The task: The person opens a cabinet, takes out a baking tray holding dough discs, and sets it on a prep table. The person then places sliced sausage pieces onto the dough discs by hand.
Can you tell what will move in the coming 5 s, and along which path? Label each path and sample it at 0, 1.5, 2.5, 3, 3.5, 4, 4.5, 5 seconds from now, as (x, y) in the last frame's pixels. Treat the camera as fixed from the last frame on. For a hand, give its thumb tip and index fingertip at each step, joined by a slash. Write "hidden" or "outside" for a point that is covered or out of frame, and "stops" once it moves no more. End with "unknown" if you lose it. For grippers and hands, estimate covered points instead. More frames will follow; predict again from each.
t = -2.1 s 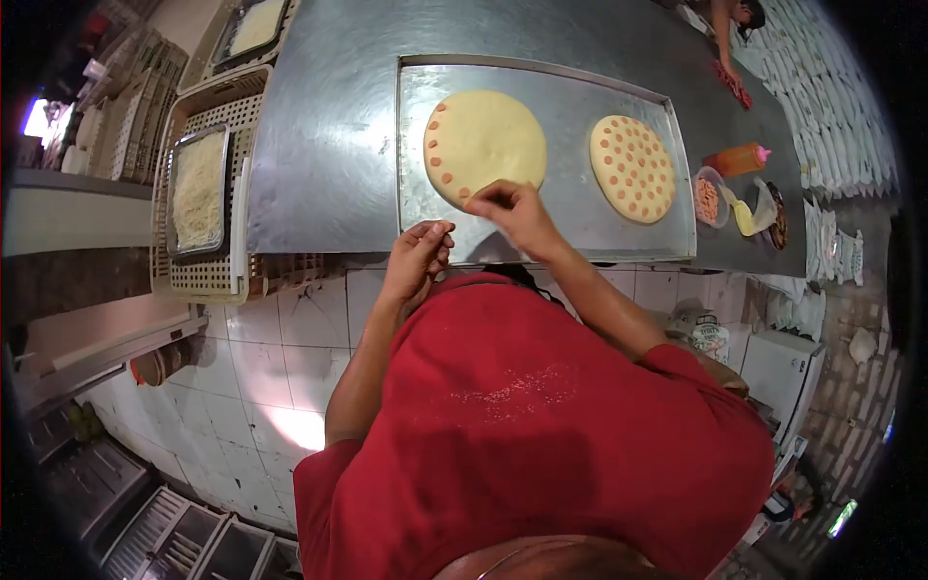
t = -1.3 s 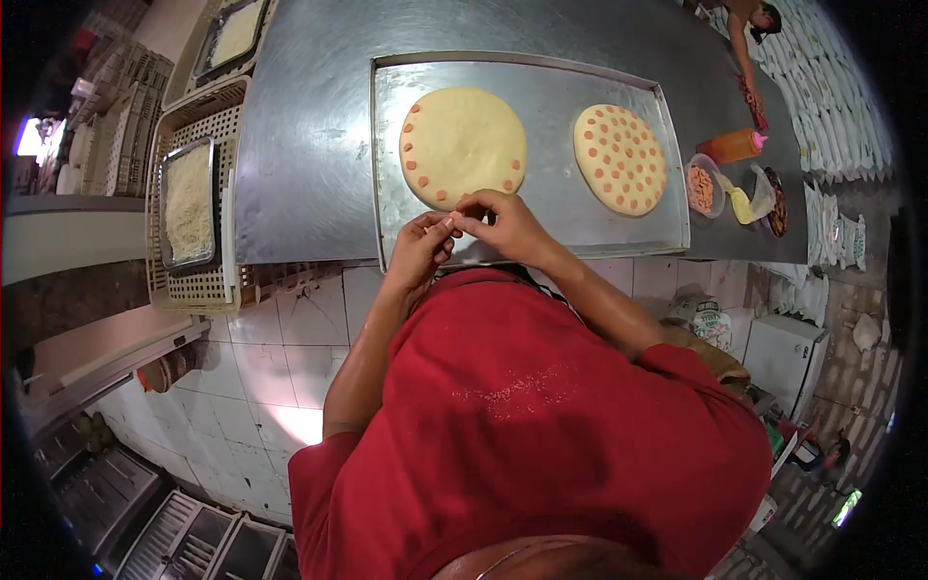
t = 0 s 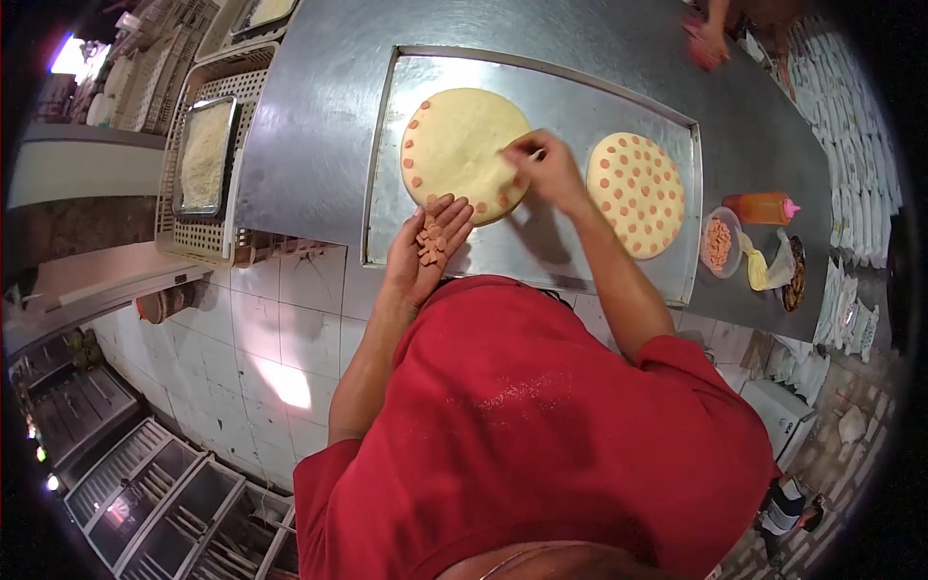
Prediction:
handful of sausage slices: (431, 242) (432, 242) (432, 251) (429, 254) (416, 249) (419, 246) (396, 261) (406, 259)
left hand: (420, 207)/(452, 199) (417, 208)/(454, 198) (414, 213)/(443, 202) (412, 214)/(444, 202) (391, 215)/(431, 202) (389, 209)/(432, 197) (368, 224)/(408, 209) (373, 220)/(414, 213)
right hand: (506, 156)/(509, 155) (499, 142)/(504, 141) (448, 238)/(439, 232) (500, 99)/(502, 101) (447, 162)/(445, 150) (428, 208)/(432, 198) (471, 86)/(477, 84) (407, 241)/(398, 234)

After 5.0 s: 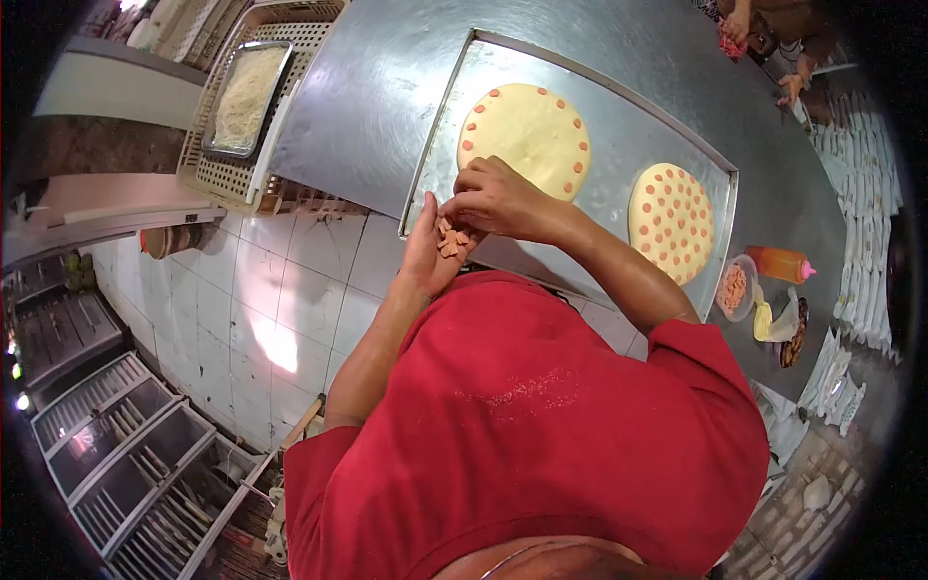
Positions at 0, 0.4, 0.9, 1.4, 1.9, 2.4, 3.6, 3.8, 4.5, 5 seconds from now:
handful of sausage slices: (452, 239) (445, 245) (439, 250) (436, 244) (435, 243) (430, 242) hidden hidden (436, 244) (438, 243)
left hand: (428, 193)/(470, 195) (431, 201)/(464, 198) (434, 209)/(463, 199) (416, 199)/(458, 194) (415, 195)/(461, 194) (404, 195)/(453, 191) unknown
right hand: (461, 221)/(455, 212) (460, 220)/(457, 212) (517, 84)/(516, 84) (479, 135)/(478, 129) (488, 124)/(491, 121) (492, 107)/(492, 100) (499, 116)/(505, 111) (496, 133)/(498, 127) (528, 98)/(531, 94) (508, 104)/(508, 98)

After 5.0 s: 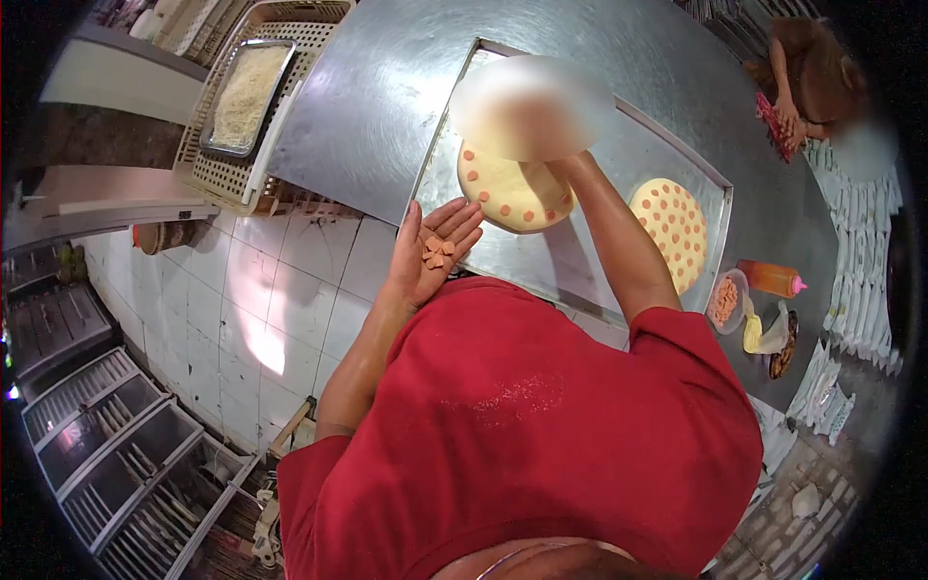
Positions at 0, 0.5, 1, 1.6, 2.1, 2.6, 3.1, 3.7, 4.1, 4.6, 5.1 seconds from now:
sausage slice: hidden hidden hidden hidden hidden (476, 213) (492, 132) stops
left hand: (411, 200)/(464, 201) (409, 199)/(461, 201) (410, 198)/(467, 204) (417, 195)/(472, 196) (416, 193)/(473, 198) (456, 210)/(479, 210) (447, 214)/(460, 211) (440, 215)/(457, 206) (422, 205)/(455, 201) (392, 200)/(452, 198) (399, 197)/(453, 197)
right hand: (512, 116)/(511, 109) (505, 116)/(505, 112) (447, 242)/(445, 228) (548, 118)/(556, 119) (465, 243)/(465, 229) (487, 215)/(492, 207) (497, 128)/(500, 129) (465, 202)/(468, 195) (491, 142)/(497, 140) (446, 236)/(445, 227) (495, 168)/(498, 163)

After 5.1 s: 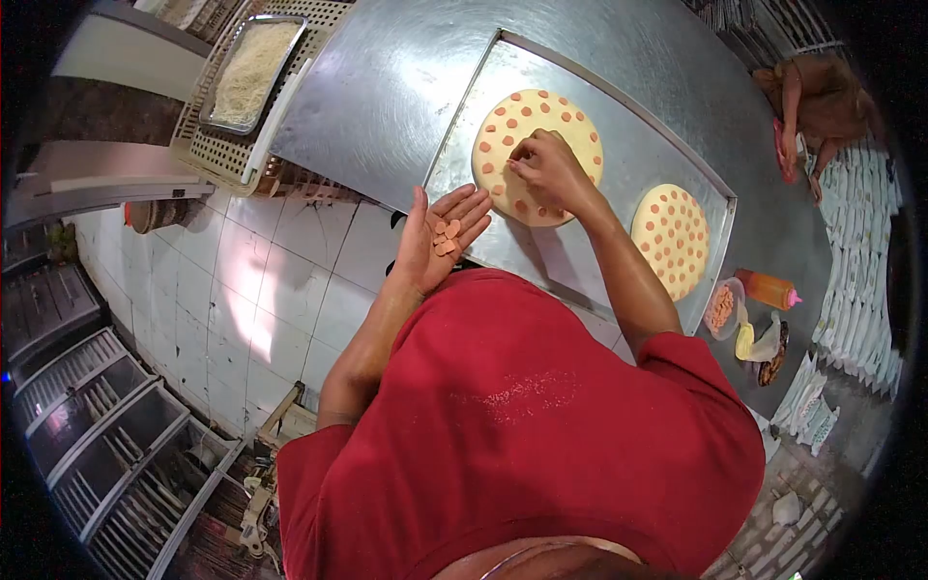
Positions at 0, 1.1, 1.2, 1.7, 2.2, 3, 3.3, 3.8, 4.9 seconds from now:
handful of sausage slices: (445, 238) (444, 234) (445, 234) (451, 235) (449, 238) (457, 242) (465, 244) (479, 255) (488, 252)
left hand: (416, 185)/(471, 189) (418, 183)/(471, 186) (417, 183)/(470, 186) (424, 183)/(478, 187) (422, 184)/(476, 187) (433, 188)/(488, 195) (438, 190)/(494, 199) (460, 193)/(515, 210) (472, 191)/(523, 205)
right hand: (514, 162)/(517, 157) (516, 157)/(515, 147) (502, 174)/(500, 162) (490, 208)/(491, 198) (526, 177)/(530, 170) (545, 195)/(552, 193) (507, 231)/(507, 217) (490, 254)/(487, 237) (552, 208)/(553, 191)

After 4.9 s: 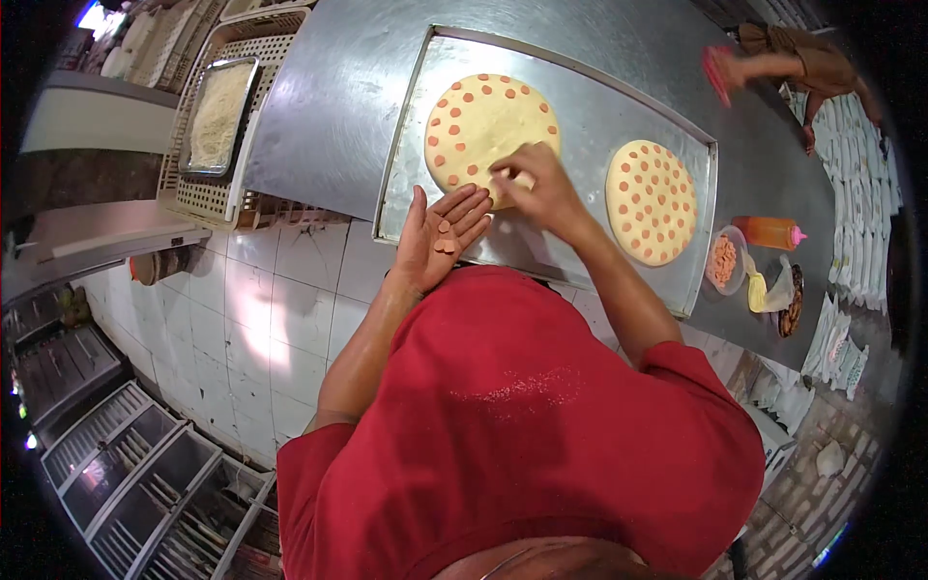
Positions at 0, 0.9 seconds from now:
right hand: (500, 185)/(498, 168) (533, 156)/(536, 149)

